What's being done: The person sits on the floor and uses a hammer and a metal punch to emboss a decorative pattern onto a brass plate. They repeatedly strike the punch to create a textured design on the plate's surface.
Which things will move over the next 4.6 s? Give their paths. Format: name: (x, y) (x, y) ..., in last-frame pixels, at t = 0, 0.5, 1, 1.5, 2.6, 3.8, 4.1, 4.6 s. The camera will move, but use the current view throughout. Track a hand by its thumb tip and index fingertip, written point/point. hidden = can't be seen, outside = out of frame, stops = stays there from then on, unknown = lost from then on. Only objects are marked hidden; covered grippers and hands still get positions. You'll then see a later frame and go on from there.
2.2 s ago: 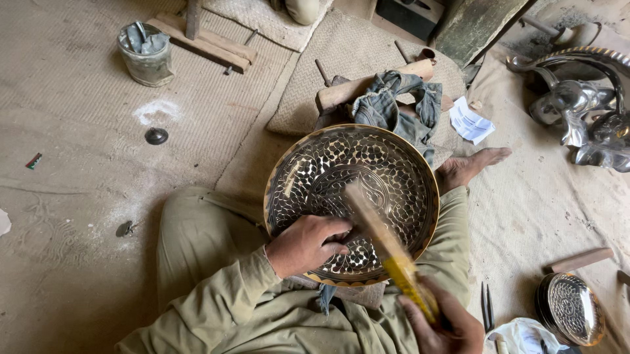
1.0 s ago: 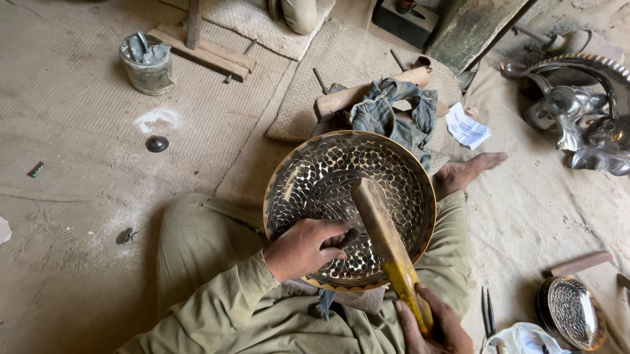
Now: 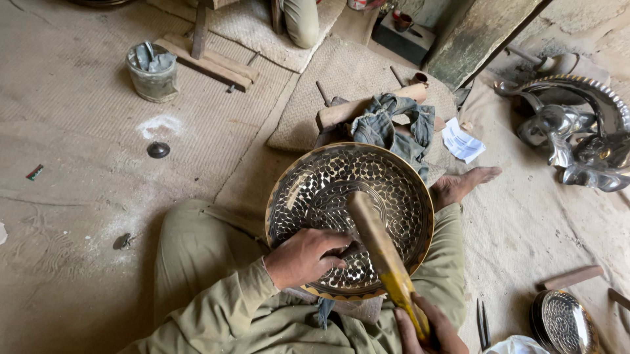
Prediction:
wooden striking stick with yellow handle: (388, 264) (383, 265) (382, 266) (386, 261) (401, 256) (401, 259) (399, 256) (394, 260)
right hand: (402, 310)/(419, 296) (402, 313)/(415, 300) (400, 314)/(412, 301) (406, 313)/(418, 297) (410, 305)/(425, 294) (421, 310)/(431, 289) (418, 303)/(444, 288) (410, 304)/(426, 291)

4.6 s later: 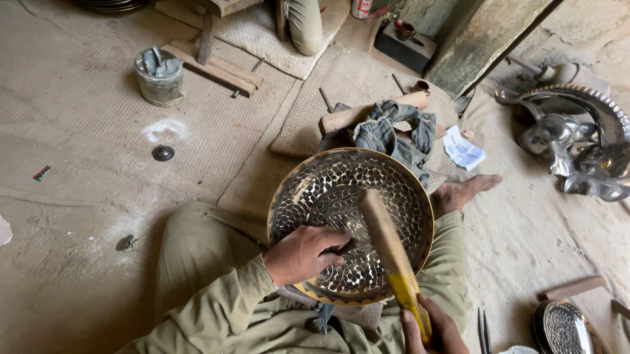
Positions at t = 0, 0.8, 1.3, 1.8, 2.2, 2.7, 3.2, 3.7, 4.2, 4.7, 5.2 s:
wooden striking stick with yellow handle: (396, 264) (393, 262) (403, 262) (410, 263) (395, 270) (408, 253) (396, 251) (391, 250) (373, 252) (380, 251) (373, 254)
small metal punch: (348, 247) (349, 244) (349, 246) (351, 247) (339, 237) (337, 237) (338, 238) stops
left hand: (344, 261)/(347, 247) (345, 260)/(349, 244) (346, 261)/(353, 244) (346, 261)/(354, 243) (341, 250)/(347, 232) (340, 254)/(337, 238) (340, 255)/(342, 236) stops
right hand: (411, 308)/(427, 296) (409, 312)/(423, 299) (410, 309)/(419, 289) (407, 311)/(418, 292) (398, 316)/(407, 298) (421, 302)/(438, 284) (412, 296)/(427, 285) (405, 298)/(423, 285) (391, 300)/(403, 286) (395, 295)/(410, 282) (389, 304)/(401, 289)

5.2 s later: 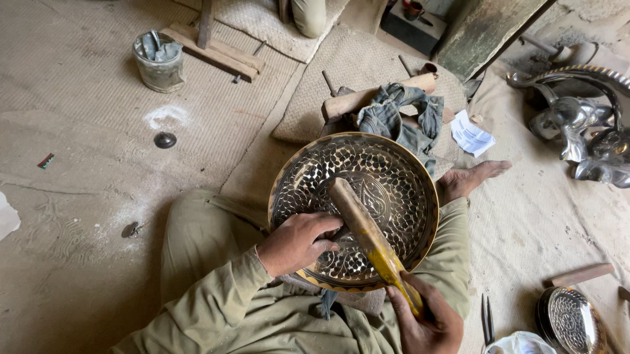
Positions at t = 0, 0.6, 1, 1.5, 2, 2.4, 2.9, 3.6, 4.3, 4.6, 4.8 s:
wooden striking stick with yellow handle: (375, 244) (375, 247) (391, 245) (377, 245) (389, 247) (445, 280) (447, 260) (407, 243) (385, 238) (394, 234) (397, 231)
small metal punch: (339, 233) (340, 234) (343, 232) (338, 231) (341, 232) (301, 271) (313, 255) (340, 227) stops
large patterned brass plate: (353, 211) (353, 211) (353, 211) (353, 211) (353, 211) (353, 225) (354, 206) stops
left hand: (340, 249)/(343, 230) (340, 249)/(342, 231) (339, 249)/(344, 230) (337, 249)/(342, 229) (330, 247)/(343, 231) (314, 275)/(314, 267) (309, 245)/(319, 242) (341, 245)/(343, 216) (337, 246)/(339, 226) stops
right hand: (391, 294)/(404, 279) (389, 294)/(401, 281) (401, 293)/(414, 283) (392, 294)/(402, 283) (403, 293)/(415, 283) (395, 294)/(410, 292) (398, 275)/(410, 272) (411, 293)/(430, 271) (400, 283)/(412, 265) (409, 277)/(422, 260) (411, 276)/(425, 262)

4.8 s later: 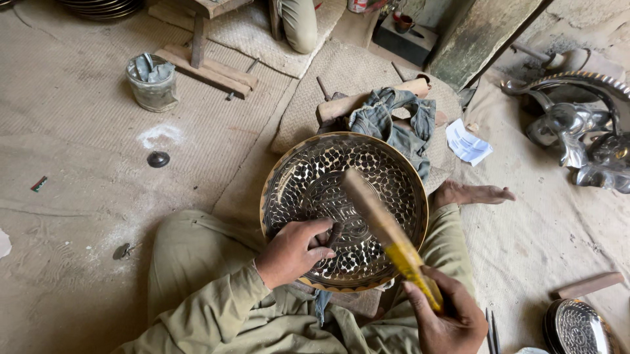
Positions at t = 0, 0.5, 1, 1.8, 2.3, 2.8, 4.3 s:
wooden striking stick with yellow handle: (393, 238) (393, 236) (381, 234) (378, 238) (378, 236) (370, 236) (393, 231)
right hand: (408, 285)/(423, 270) (410, 280)/(424, 266) (398, 281)/(412, 265) (394, 283)/(406, 265) (396, 277)/(411, 262) (387, 281)/(399, 263) (410, 275)/(424, 262)

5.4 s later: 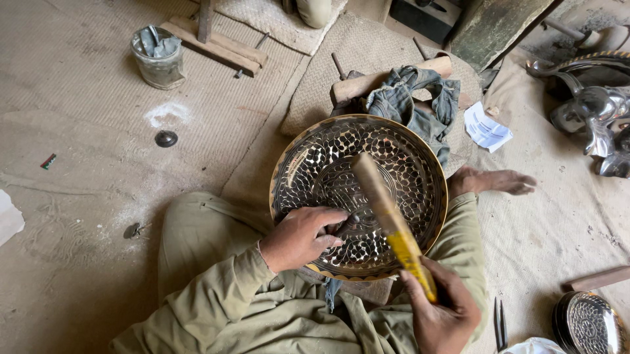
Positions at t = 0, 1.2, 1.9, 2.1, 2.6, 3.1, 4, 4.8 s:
wooden striking stick with yellow handle: (395, 228) (388, 235) (386, 237) (385, 237) (400, 243) (398, 237) (401, 235) (397, 226)
right hand: (409, 275)/(425, 261) (406, 280)/(415, 265) (402, 281)/(415, 265) (404, 281)/(414, 267) (417, 288)/(433, 273) (410, 286)/(422, 270) (418, 284)/(429, 271) (421, 271)/(433, 259)

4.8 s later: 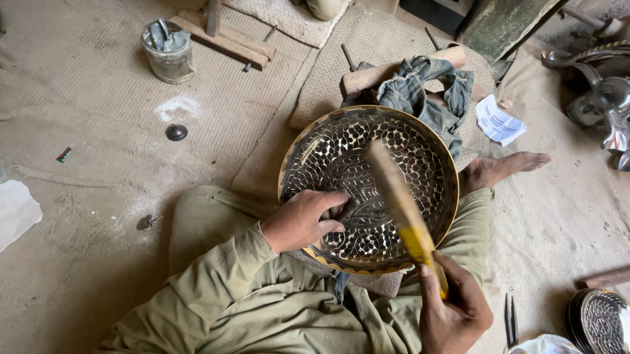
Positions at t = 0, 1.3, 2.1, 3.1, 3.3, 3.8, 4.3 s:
wooden striking stick with yellow handle: (408, 218) (406, 218) (401, 227) (454, 235) (446, 237) (432, 240) (428, 241)
small metal punch: (348, 209) (349, 212) (345, 216) (379, 211) (379, 209) (385, 211) (384, 214)
left hand: (344, 229)/(347, 204) (346, 233)/(350, 203) (343, 227)/(350, 213) (375, 229)/(386, 202) (379, 228)/(384, 202) (381, 228)/(387, 210) (381, 230)/(383, 211)
right hand: (431, 264)/(444, 252) (428, 265)/(441, 254) (417, 275)/(434, 263) (432, 287)/(460, 267) (456, 295)/(479, 278) (444, 291)/(465, 278) (438, 295)/(458, 280)

